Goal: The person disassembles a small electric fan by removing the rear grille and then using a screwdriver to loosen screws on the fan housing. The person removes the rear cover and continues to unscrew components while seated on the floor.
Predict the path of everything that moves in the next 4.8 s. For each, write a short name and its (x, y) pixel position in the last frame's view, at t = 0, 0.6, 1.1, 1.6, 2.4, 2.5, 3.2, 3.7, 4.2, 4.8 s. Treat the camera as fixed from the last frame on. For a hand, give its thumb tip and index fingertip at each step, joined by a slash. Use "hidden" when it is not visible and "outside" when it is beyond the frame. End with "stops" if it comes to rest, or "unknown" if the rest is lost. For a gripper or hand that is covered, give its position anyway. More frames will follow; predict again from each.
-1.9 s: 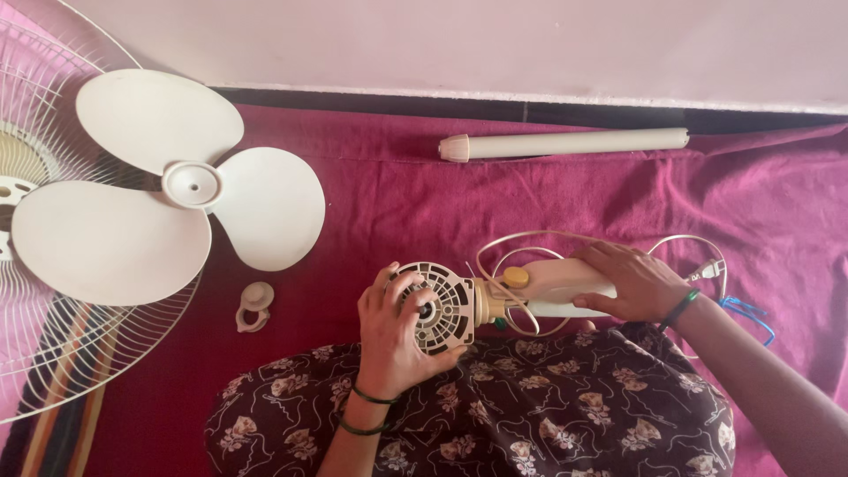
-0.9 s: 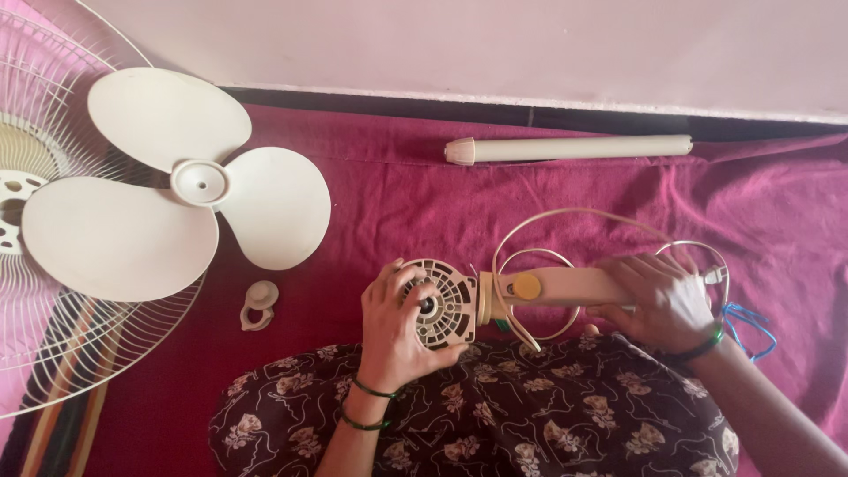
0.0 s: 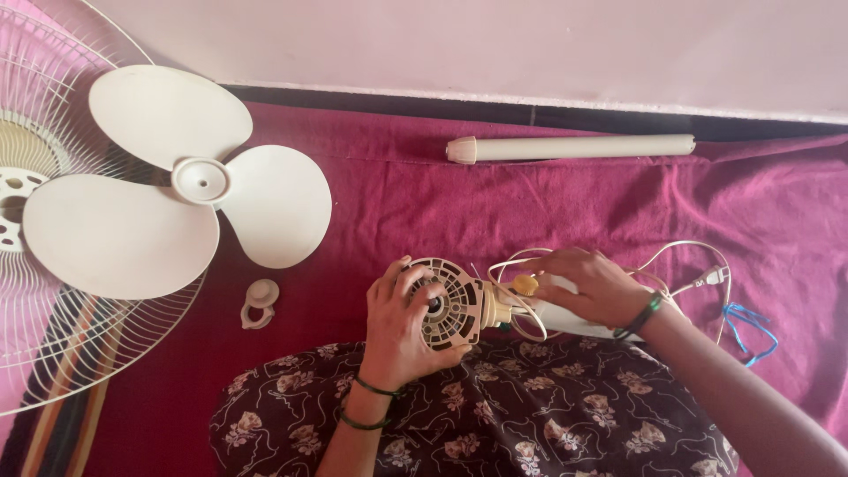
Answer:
right hand: (538, 293)/(528, 267) (519, 291)/(503, 272) (532, 301)/(517, 250) (565, 302)/(571, 260) (556, 288)/(553, 259) (543, 285)/(539, 260) (519, 289)/(513, 262) (518, 284)/(521, 255) (517, 285)/(534, 271) (524, 292)/(515, 269)

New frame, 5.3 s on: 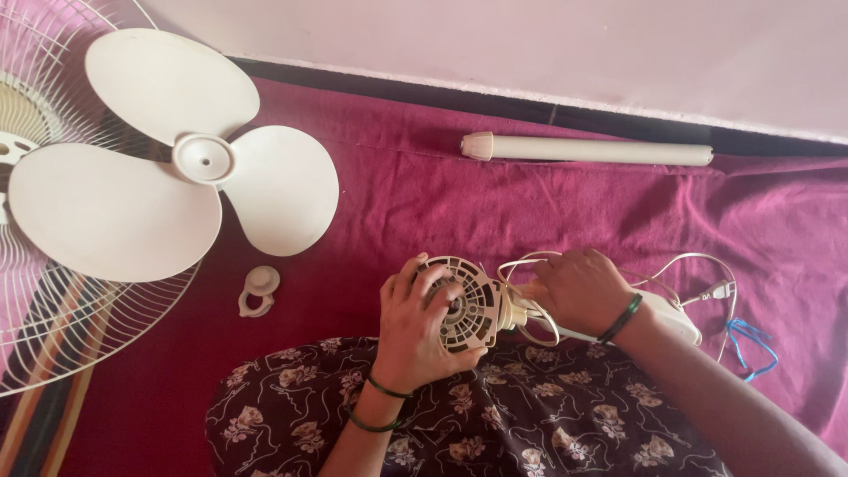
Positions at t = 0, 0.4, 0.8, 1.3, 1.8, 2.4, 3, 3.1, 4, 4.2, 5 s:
right hand: (523, 287)/(539, 271) (531, 293)/(549, 285) (535, 296)/(535, 277) (534, 292)/(548, 287) (528, 297)/(539, 281) (537, 306)/(541, 278) (529, 303)/(558, 293) (526, 303)/(558, 293) (524, 281)/(557, 300) (540, 299)/(541, 274) (530, 293)/(541, 281)

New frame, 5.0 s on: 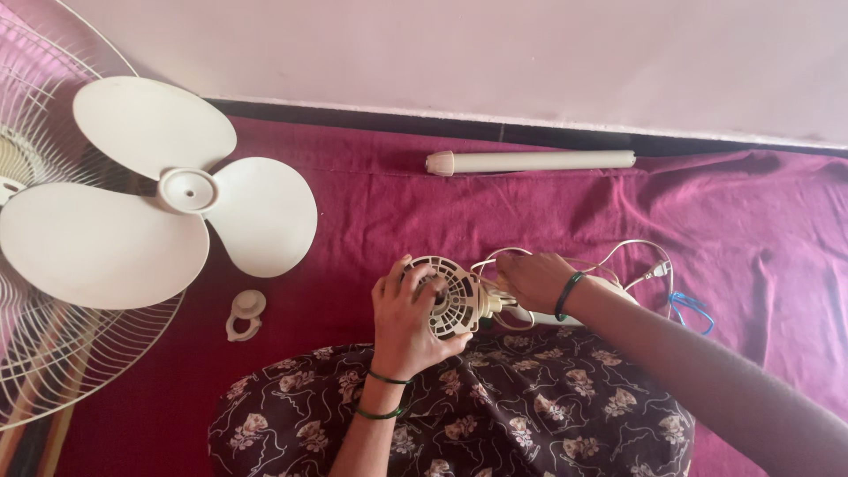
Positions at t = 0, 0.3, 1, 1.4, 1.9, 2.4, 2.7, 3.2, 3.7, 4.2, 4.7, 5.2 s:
cream fan motor with switch housing: (498, 298) (493, 280) (478, 258) (471, 255) (469, 254) (469, 254) (450, 258) (436, 255) (440, 261) (443, 260) (445, 272) (442, 266)
white power cord with plug: (616, 248) (616, 248) (616, 248) (616, 248) (616, 248) (616, 248) (616, 248) (616, 248) (616, 248) (563, 273) (596, 267) (600, 260)
left hand: (465, 333)/(442, 287) (462, 325)/(430, 286) (454, 307)/(411, 272) (448, 304)/(405, 268) (448, 304)/(406, 271) (448, 305)/(407, 272) (432, 308)/(390, 280) (386, 283)/(338, 246) (379, 239)/(356, 239) (384, 239)/(359, 242) (390, 242)/(355, 237) (381, 264)/(330, 249)
right hand: (497, 280)/(506, 270) (562, 222)/(573, 194) (532, 261)/(535, 236) (534, 273)/(526, 236) (532, 268)/(527, 232) (531, 258)/(536, 236) (553, 239)/(552, 240) (565, 227)/(540, 221) (552, 242)/(533, 254) (554, 228)/(546, 236) (662, 276)/(690, 279) (515, 283)/(492, 239)

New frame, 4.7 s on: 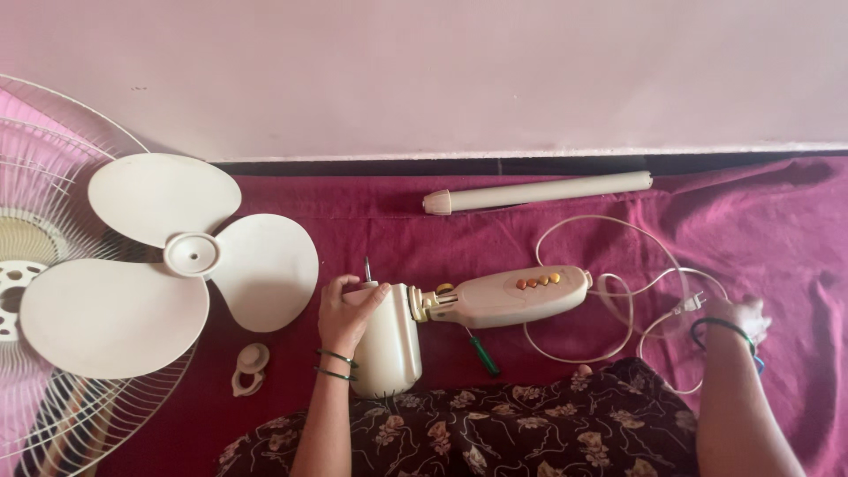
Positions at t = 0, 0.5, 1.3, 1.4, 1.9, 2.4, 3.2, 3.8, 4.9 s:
cream fan motor with switch housing: (448, 311) (444, 305) (450, 327) (449, 328) (452, 325) (452, 322) (449, 324) (425, 292) (427, 287)
left hand: (387, 287)/(358, 281) (378, 309)/(337, 294) (370, 335)/(349, 331) (370, 351)/(351, 328) (407, 427)/(384, 312) (387, 406)/(407, 357) (394, 390)/(428, 361) (385, 355)/(359, 255) (402, 305)/(383, 250)
right hand: (706, 299)/(742, 301) (525, 318)/(496, 273) (543, 303)/(514, 287) (546, 302)/(516, 286) (545, 300)/(513, 282) (542, 312)/(521, 274) (537, 317)/(520, 282) (499, 280)/(477, 247) (482, 333)/(485, 328)

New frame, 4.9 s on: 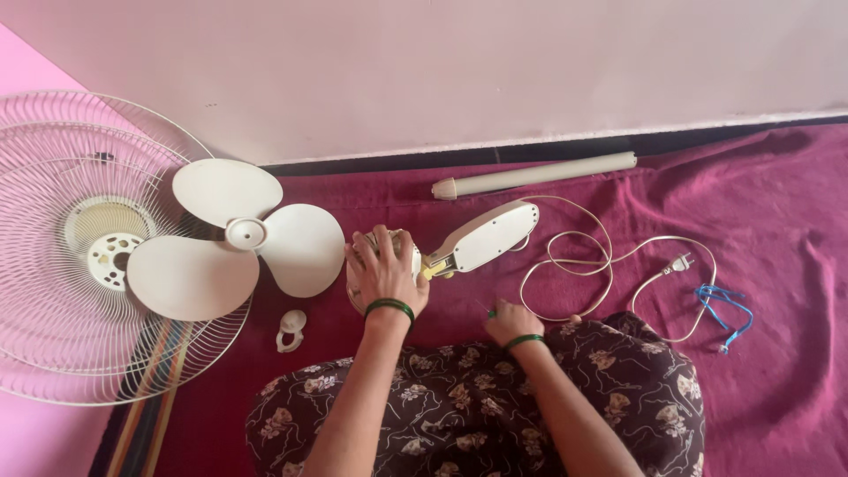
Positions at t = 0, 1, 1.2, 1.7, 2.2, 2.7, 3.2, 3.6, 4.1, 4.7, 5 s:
green-handled screwdriver: (493, 314) (493, 266) (493, 267) (489, 270) (486, 270) (485, 267) (485, 277) (484, 277) (481, 273) (480, 275) (482, 280)
left hand: (417, 278)/(400, 233) (454, 258)/(449, 222) (457, 259)/(449, 236) (459, 263)/(447, 244) stops
right hand: (495, 315)/(499, 312) (494, 271)/(491, 260) (494, 274)/(490, 263) (488, 275)/(486, 262) (487, 276)/(484, 265) (484, 272)/(482, 259) (480, 285)/(477, 265) (479, 279)/(472, 263) (481, 276)/(471, 268) (489, 287)/(472, 263) (479, 287)/(467, 263)

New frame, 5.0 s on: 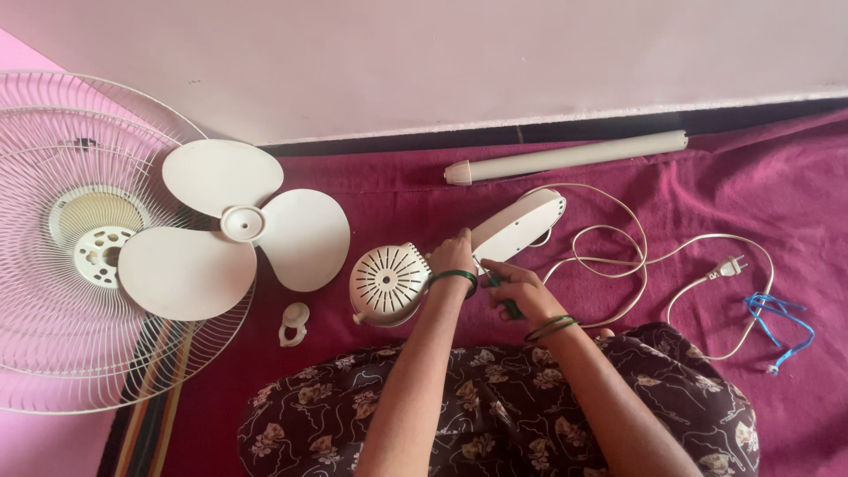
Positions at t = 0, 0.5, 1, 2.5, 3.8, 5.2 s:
cream fan motor with switch housing: (443, 260) (442, 262) (442, 263) (456, 307) (541, 211) (538, 219)
green-handled screwdriver: (496, 284) (497, 298) (499, 298) (508, 327) stops
left hand: (467, 255)/(464, 237) (468, 261)/(463, 242) (472, 265)/(463, 242) (393, 280)/(395, 308) (509, 287)/(425, 153) (416, 256)/(410, 262)
right hand: (493, 290)/(480, 261) (500, 287)/(486, 277) (498, 283)/(484, 274) (438, 389)/(453, 306) (681, 156)/(617, 149) (650, 134)/(618, 108)

